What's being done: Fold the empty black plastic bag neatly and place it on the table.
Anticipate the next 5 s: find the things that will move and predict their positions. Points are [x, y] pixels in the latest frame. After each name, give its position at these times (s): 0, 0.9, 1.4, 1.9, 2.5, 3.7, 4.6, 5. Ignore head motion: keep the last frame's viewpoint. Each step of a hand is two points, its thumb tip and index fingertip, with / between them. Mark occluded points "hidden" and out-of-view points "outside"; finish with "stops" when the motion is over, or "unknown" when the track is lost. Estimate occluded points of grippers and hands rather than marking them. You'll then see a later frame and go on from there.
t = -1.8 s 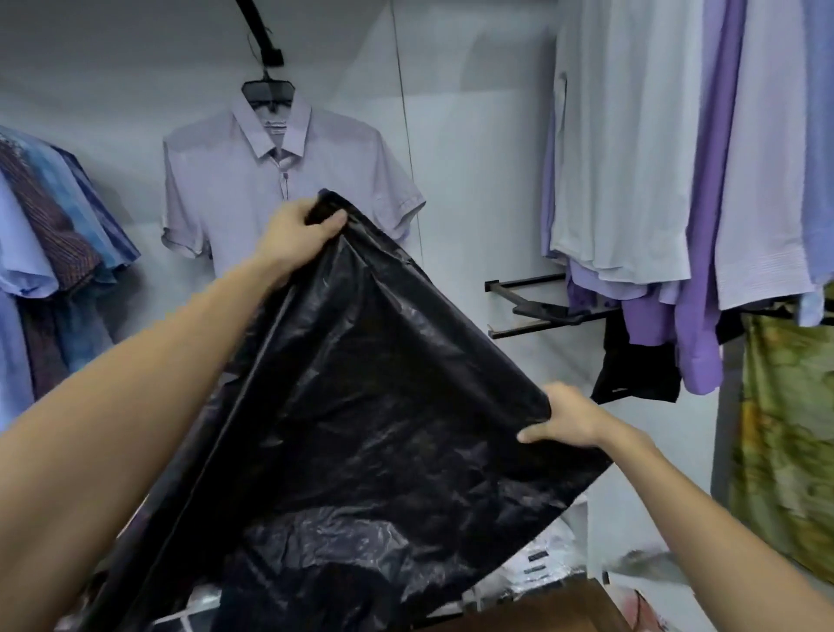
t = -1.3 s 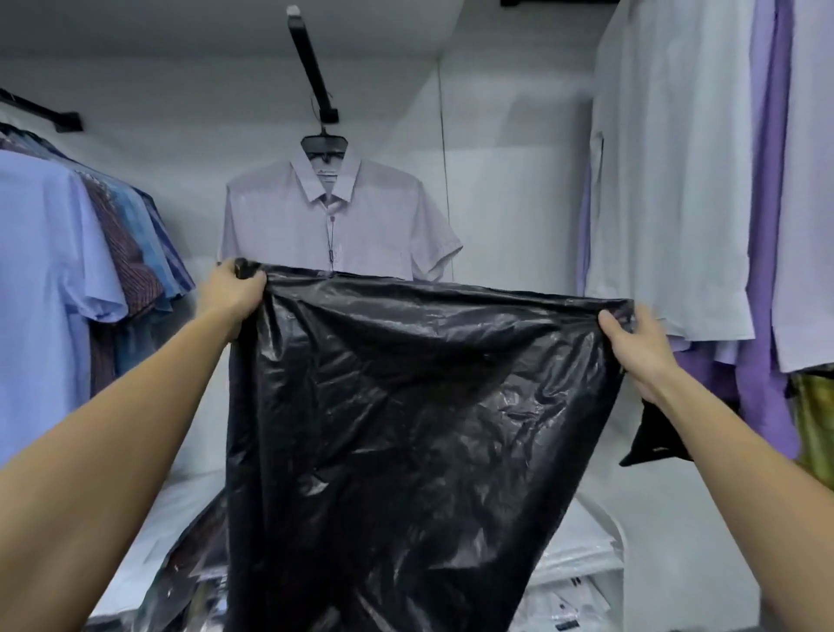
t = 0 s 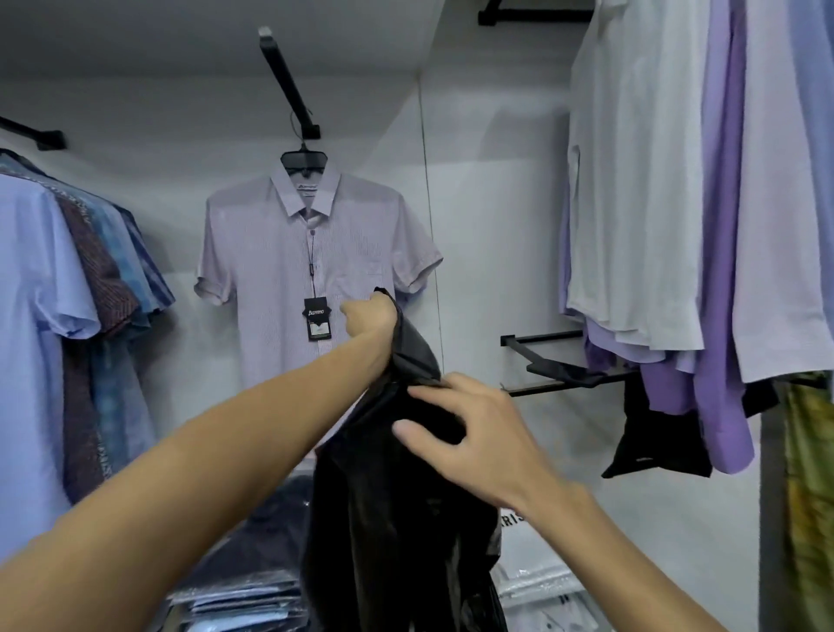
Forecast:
black plastic bag: [397, 502] [417, 463] [402, 410] [337, 419] [324, 432] [311, 434] [226, 482] [237, 492]
left hand: [374, 307]/[370, 308] [346, 312]/[360, 309] [346, 245]/[349, 235] [271, 236]/[271, 238] [407, 285]/[409, 218] [315, 172]/[326, 184] [223, 245]/[212, 239] [264, 248]/[252, 251]
right hand: [393, 431]/[398, 390] [494, 395]/[493, 405] [509, 262]/[518, 264] [468, 237]/[457, 257] [411, 235]/[442, 224] [358, 533]/[352, 474] [395, 590]/[396, 539] [306, 609]/[321, 545]

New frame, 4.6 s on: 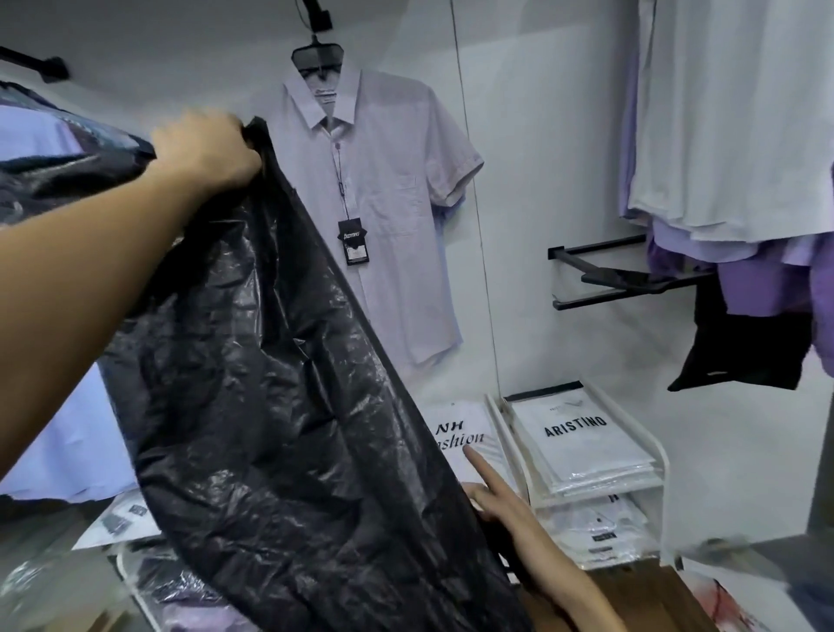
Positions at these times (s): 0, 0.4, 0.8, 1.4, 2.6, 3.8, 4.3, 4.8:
black plastic bag: [287, 397] [298, 406] [330, 346] [333, 347] [371, 460] [471, 574] outside outside
left hand: [244, 155]/[231, 151] [287, 155]/[276, 162] [364, 90]/[328, 119] [440, 86]/[404, 113] [302, 381]/[304, 331] [392, 505]/[393, 498] [406, 625]/[379, 602] outside
right hand: [462, 490]/[455, 446] [377, 506]/[384, 453] [372, 418]/[387, 355] [380, 349]/[383, 327] [429, 382]/[424, 320] [518, 431]/[517, 445] outside/[535, 629] outside

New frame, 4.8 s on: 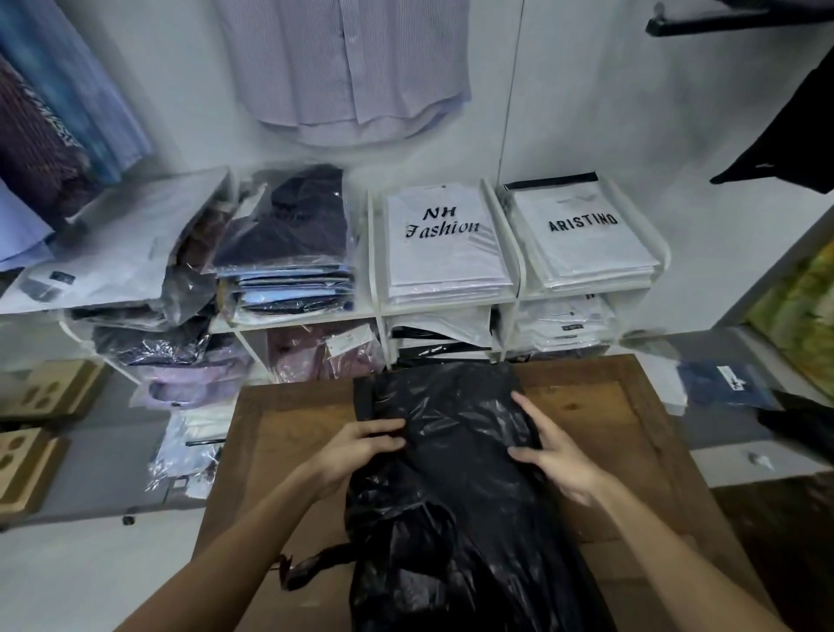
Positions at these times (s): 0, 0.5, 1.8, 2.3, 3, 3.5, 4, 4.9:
black plastic bag: [456, 495] [456, 384] [453, 470] [457, 469] [454, 444] [452, 452] [450, 369] [452, 490]
left hand: [403, 462]/[411, 423] [393, 386]/[397, 301] [360, 499]/[397, 453] [451, 454]/[437, 420] [449, 451]/[439, 427] [406, 473]/[411, 421] [421, 438]/[403, 393] [413, 507]/[413, 504]
right hand: [507, 455]/[496, 410] [515, 400]/[511, 314] [531, 460]/[539, 436] [467, 447]/[471, 418] [484, 433]/[508, 422] [502, 450]/[520, 394] [508, 420]/[507, 387] [464, 444]/[451, 399]

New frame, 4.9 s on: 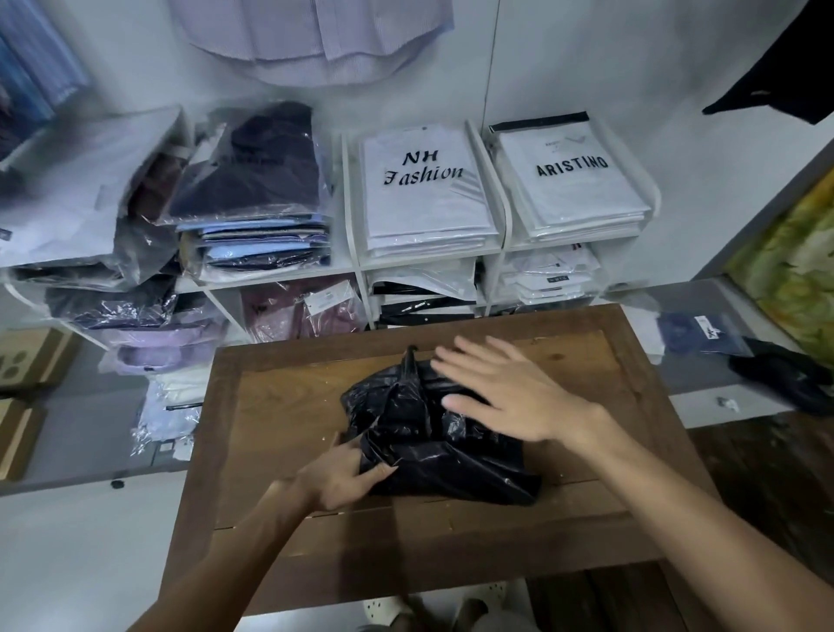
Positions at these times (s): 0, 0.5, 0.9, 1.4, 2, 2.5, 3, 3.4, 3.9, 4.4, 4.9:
black plastic bag: [437, 443] [442, 432] [447, 418] [444, 414] [437, 422] [428, 415] [421, 420] [420, 424] [418, 381] [405, 399] [415, 411]
left hand: [397, 461]/[398, 458] [388, 431]/[395, 422] [388, 383]/[391, 424] [394, 380]/[366, 386] [449, 429]/[426, 384] [384, 398]/[366, 370] [396, 376]/[392, 356] [372, 461]/[396, 418] [383, 386]/[387, 410] [379, 396]/[359, 407] [410, 411]/[399, 382]
right hand: [447, 397]/[433, 353] [504, 429]/[485, 411] [500, 422]/[494, 421] [511, 385]/[519, 390] [440, 412]/[441, 381] [444, 395]/[467, 376] [455, 405]/[454, 385] [477, 438]/[433, 403] [428, 415]/[429, 390] [418, 372]/[434, 408] [398, 387]/[393, 358]

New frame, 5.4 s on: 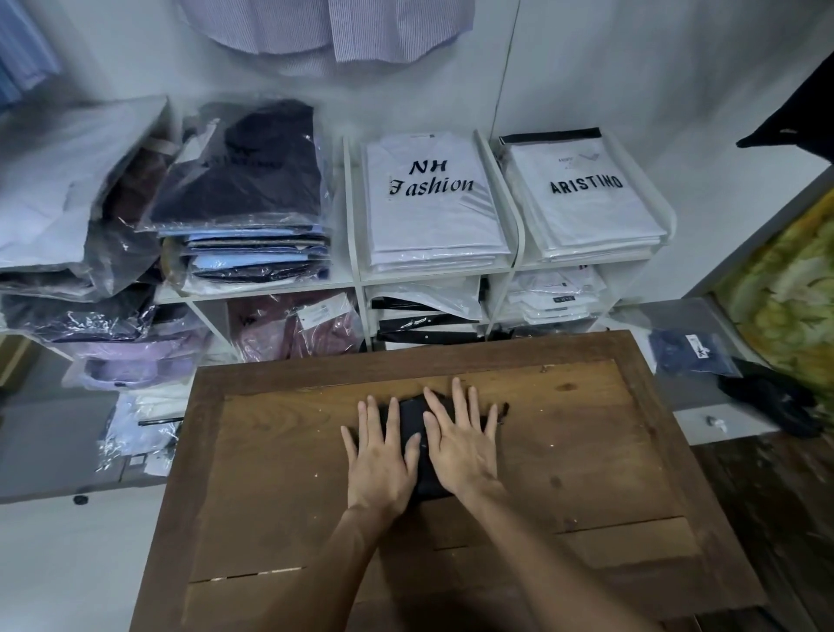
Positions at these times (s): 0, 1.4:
right hand: [430, 414]/[429, 387] [459, 407]/[460, 416]

